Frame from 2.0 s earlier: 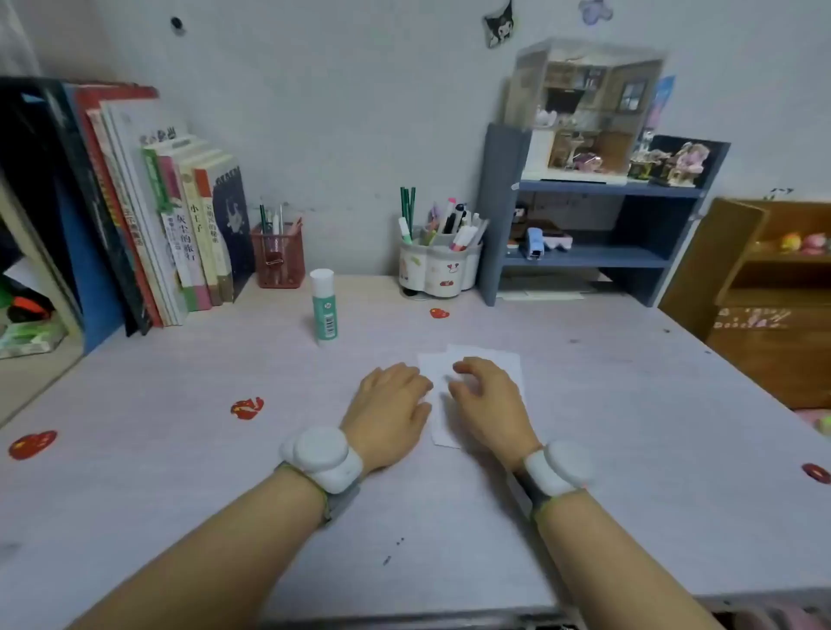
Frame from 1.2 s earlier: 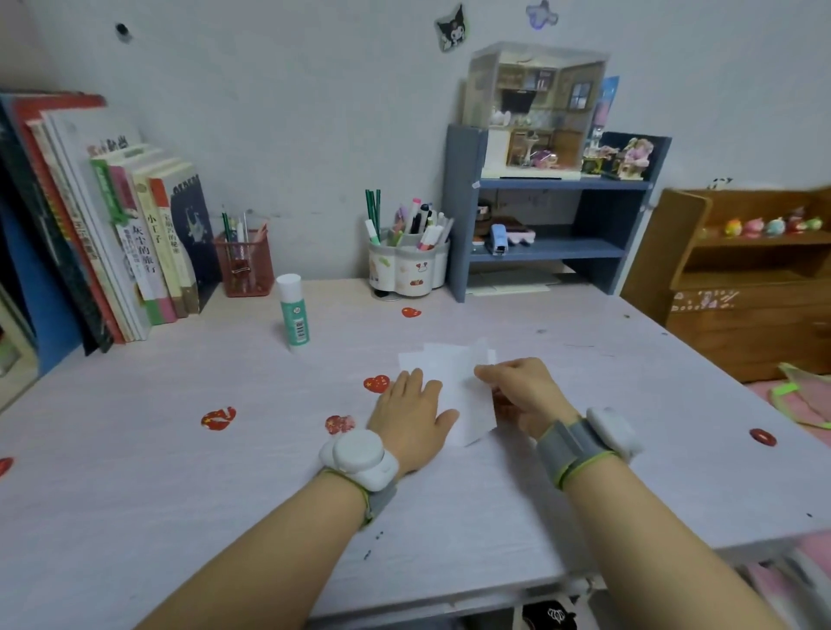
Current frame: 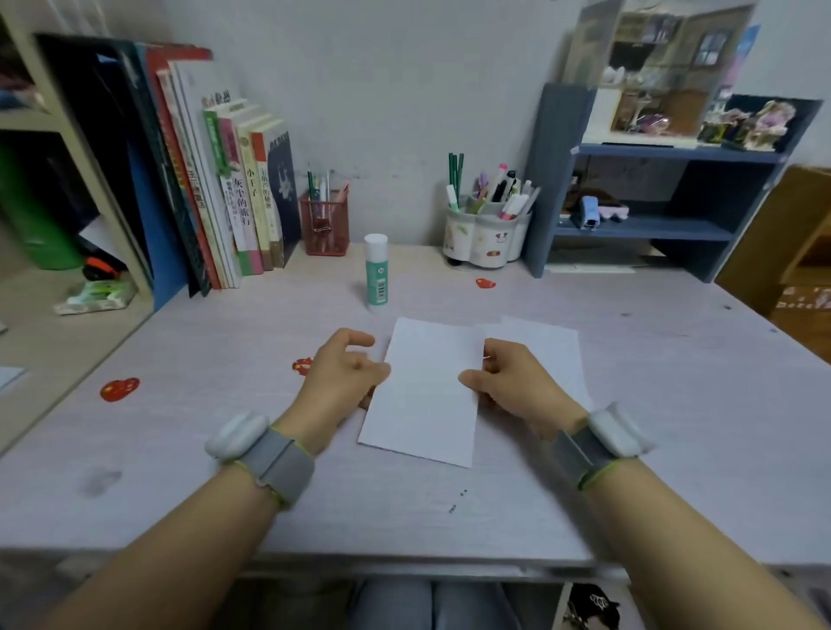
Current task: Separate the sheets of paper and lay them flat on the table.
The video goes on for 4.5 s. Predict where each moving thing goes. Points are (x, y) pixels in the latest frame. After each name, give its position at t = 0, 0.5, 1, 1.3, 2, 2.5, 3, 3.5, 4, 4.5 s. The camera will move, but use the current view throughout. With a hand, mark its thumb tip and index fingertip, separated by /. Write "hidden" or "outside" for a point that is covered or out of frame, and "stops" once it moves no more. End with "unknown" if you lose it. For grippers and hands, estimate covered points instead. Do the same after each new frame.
white paper sheet: (426, 390) (398, 409) stops
white paper sheet: (541, 357) (541, 357) (550, 360) (550, 348) (529, 314) (452, 347) (499, 366) (510, 404) (510, 412) (510, 412)
white paper sheet: (526, 370) (526, 370) (526, 370) (526, 370) (526, 370) (531, 374) (615, 382) stops
left hand: (389, 360)/(379, 342) (458, 348)/(459, 324) (541, 387)/(535, 351) (549, 392)/(540, 340) (504, 314)/(486, 289) (430, 329)/(424, 305) (468, 339)/(465, 291) (445, 347)/(460, 324) (423, 388)/(419, 350) (389, 267)/(359, 235)
right hand: (461, 370)/(463, 370) (559, 345)/(558, 337) (587, 319)/(582, 329) (576, 334)/(583, 342) (576, 333)/(572, 337) (510, 379)/(499, 352) (609, 386)/(598, 363) (506, 372)/(503, 345) (461, 390)/(465, 353) (463, 283)/(466, 260)

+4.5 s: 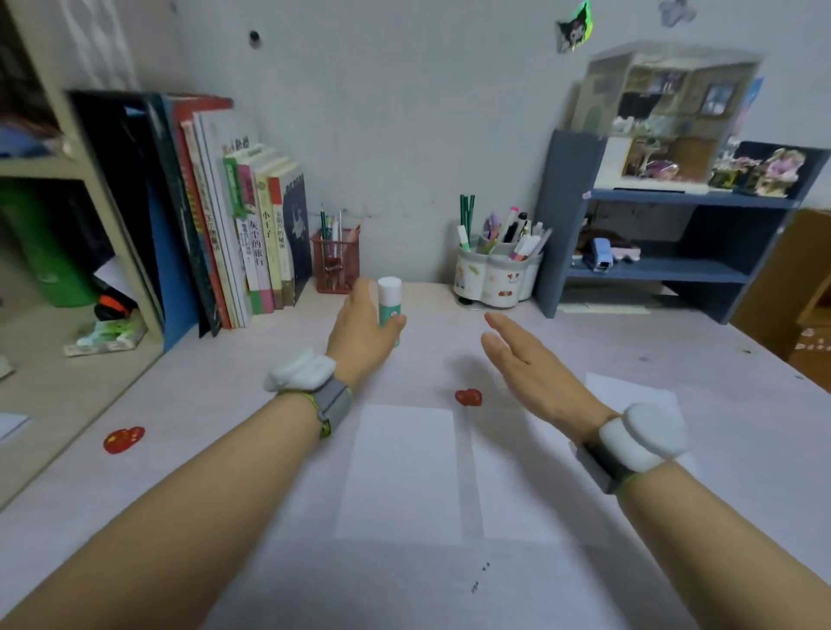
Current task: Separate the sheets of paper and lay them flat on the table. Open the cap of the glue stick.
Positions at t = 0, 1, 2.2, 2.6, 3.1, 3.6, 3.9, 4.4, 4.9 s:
green and white glue stick: (390, 313) (458, 344) (432, 338) (400, 335) (386, 323) (415, 347) (415, 350) (419, 352) (411, 350)
white glue stick cap: (390, 290) hidden (484, 336) (461, 321) (456, 329) (450, 339) stops
left hand: (403, 314)/(372, 280) (483, 342)/(457, 336) (457, 337)/(433, 329) (416, 343)/(417, 323) (402, 312)/(395, 305) (422, 322)/(425, 332) (420, 330)/(424, 338) (423, 336)/(422, 333) (413, 333)/(410, 333)
right hand: (481, 334)/(482, 308) (464, 303)/(480, 320) (486, 317)/(491, 337) (450, 325)/(454, 308) (440, 338)/(438, 304) (427, 385)/(448, 363) (442, 373)/(437, 382) (433, 382)/(444, 373) (432, 383)/(440, 390)

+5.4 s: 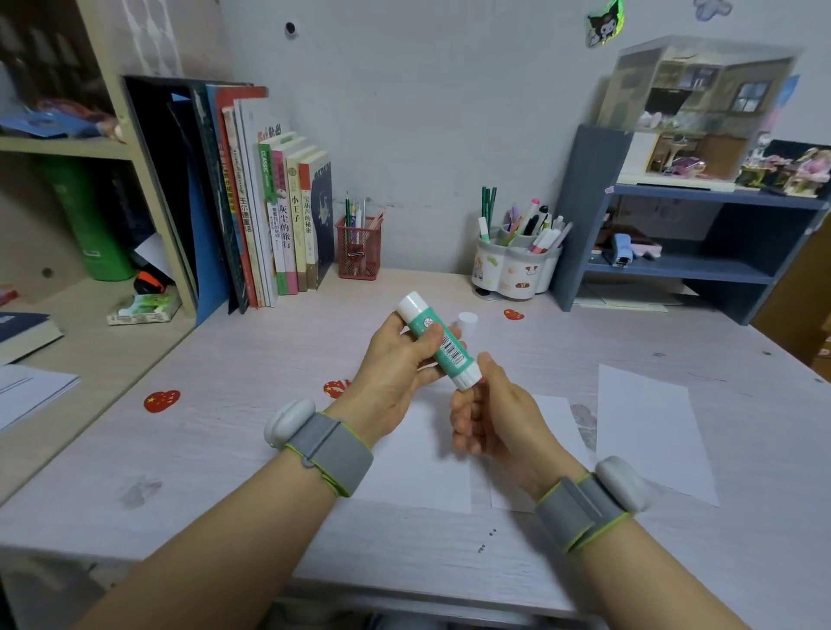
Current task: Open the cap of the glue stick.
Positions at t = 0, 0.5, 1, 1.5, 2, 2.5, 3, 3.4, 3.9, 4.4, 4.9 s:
green and white glue stick: (439, 340) (429, 332) (433, 336) (426, 331) (437, 336) (439, 331) (457, 340) (443, 337) (450, 336) (441, 337) (446, 341)
left hand: (442, 322)/(442, 313) (434, 317)/(426, 311) (438, 321)/(435, 315) (430, 317)/(425, 314) (442, 323)/(435, 314) (446, 319)/(438, 309) (463, 331)/(460, 309) (458, 320)/(442, 313) (454, 330)/(452, 307) (457, 323)/(440, 316) (456, 332)/(451, 318)
right hand: (479, 353)/(449, 404) (450, 366)/(457, 361) (473, 347)/(446, 363) (454, 360)/(459, 348) (483, 344)/(449, 390) (454, 367)/(466, 355) (501, 346)/(479, 390) (458, 380)/(488, 357) (498, 347)/(470, 394) (456, 370)/(472, 363) (489, 352)/(453, 395)

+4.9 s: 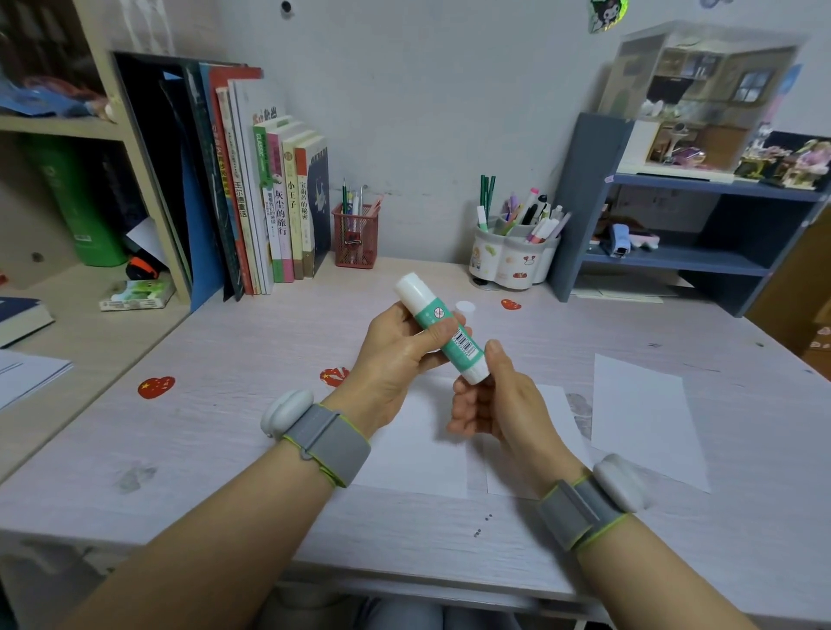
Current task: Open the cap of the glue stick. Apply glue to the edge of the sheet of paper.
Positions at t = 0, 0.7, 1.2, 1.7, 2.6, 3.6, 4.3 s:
green and white glue stick: (444, 329) (498, 362) (489, 387) (481, 357) (468, 353) (405, 343) (403, 363)
left hand: (454, 319)/(449, 305) (429, 415)/(434, 382) (431, 395)/(433, 367) (432, 398)/(434, 365) (428, 399)/(430, 386) (403, 410)/(426, 392) (321, 366)/(351, 348)
right hand: (487, 340)/(451, 383) (489, 360)/(497, 351) (477, 382)/(485, 379) (469, 354)/(480, 351) (459, 349)/(467, 342) (393, 343)/(404, 338) (394, 363)/(403, 360)

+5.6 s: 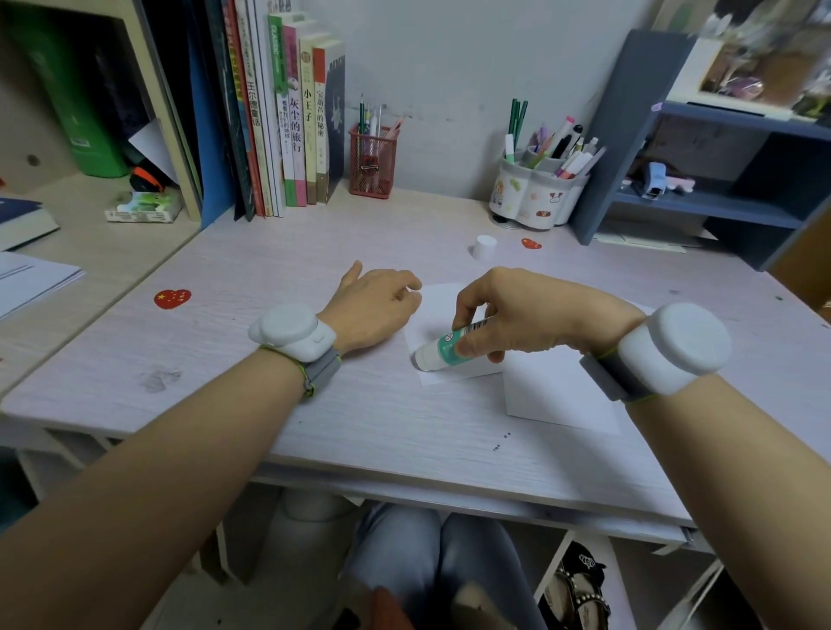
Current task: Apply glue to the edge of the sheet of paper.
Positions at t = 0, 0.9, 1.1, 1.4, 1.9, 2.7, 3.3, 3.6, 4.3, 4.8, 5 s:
white paper sheet: (449, 333) (447, 328) (430, 329) (423, 323) stops
green and white glue stick: (456, 346) (488, 350) (499, 336) (504, 318) (493, 300) (499, 273) (497, 264) (489, 263) (496, 285) (484, 279) (477, 272)
left hand: (412, 286)/(420, 285) (451, 322)/(432, 308) (427, 308)/(396, 324) (446, 327)/(451, 325) (440, 318)/(461, 318) (433, 334)/(440, 332) (460, 331)/(468, 305) (465, 338)/(467, 314) (472, 328)/(454, 338) (460, 332)/(452, 345) (459, 335)/(455, 342)
right hand: (446, 344)/(457, 339) (480, 345)/(491, 344) (497, 333)/(501, 331) (498, 322)/(495, 302) (469, 299)/(479, 288) (472, 266)/(489, 250) (473, 260)/(489, 245) (466, 258)/(482, 244) (466, 273)/(481, 253) (455, 268)/(473, 250) (450, 263)/(471, 253)

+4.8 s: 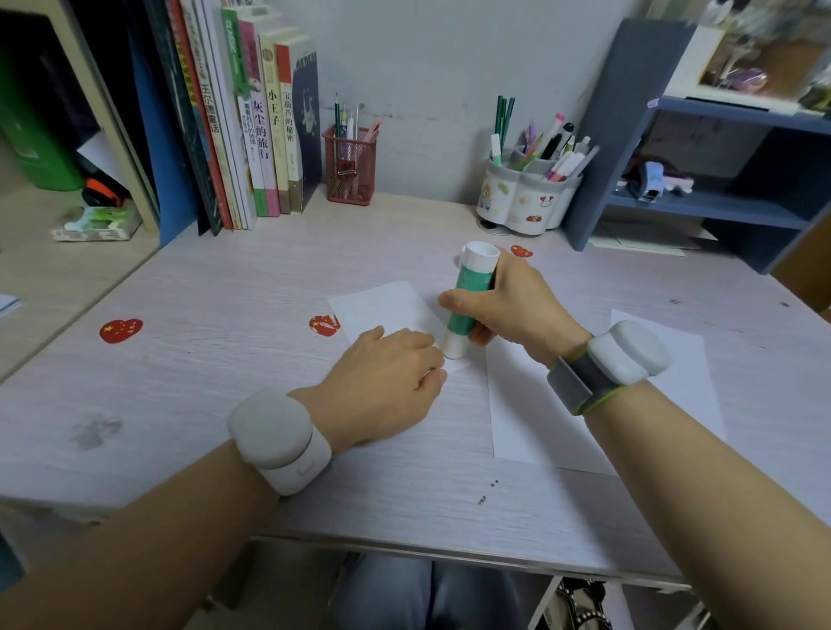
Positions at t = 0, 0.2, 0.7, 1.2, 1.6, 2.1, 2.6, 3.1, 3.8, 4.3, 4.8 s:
white paper sheet: (408, 338) (408, 338) (408, 338) (408, 338) (408, 338) (408, 338) (408, 338) (413, 340) (419, 352) (423, 339) (410, 337)
green and white glue stick: (469, 300) (461, 292) (435, 268) (413, 248) (412, 242) (396, 246) (373, 251) (367, 278) (381, 302) (397, 302) (399, 300)
left hand: (442, 361)/(435, 372) (442, 365)/(439, 369) (439, 365)/(445, 359) (434, 367)/(441, 361) (433, 369)/(436, 369) (433, 367)/(442, 367) (423, 374)/(431, 375) (283, 303)/(313, 287) (336, 319)/(359, 309) (355, 336)/(368, 310) (351, 344)/(359, 357)
right hand: (436, 290)/(456, 266) (430, 283)/(453, 271) (407, 259)/(431, 251) (387, 241)/(410, 233) (386, 237)/(408, 229) (371, 241)/(391, 233) (344, 248)/(365, 235) (342, 281)/(358, 270) (345, 308)/(369, 293) (363, 298)/(391, 287) (366, 294)/(387, 289)

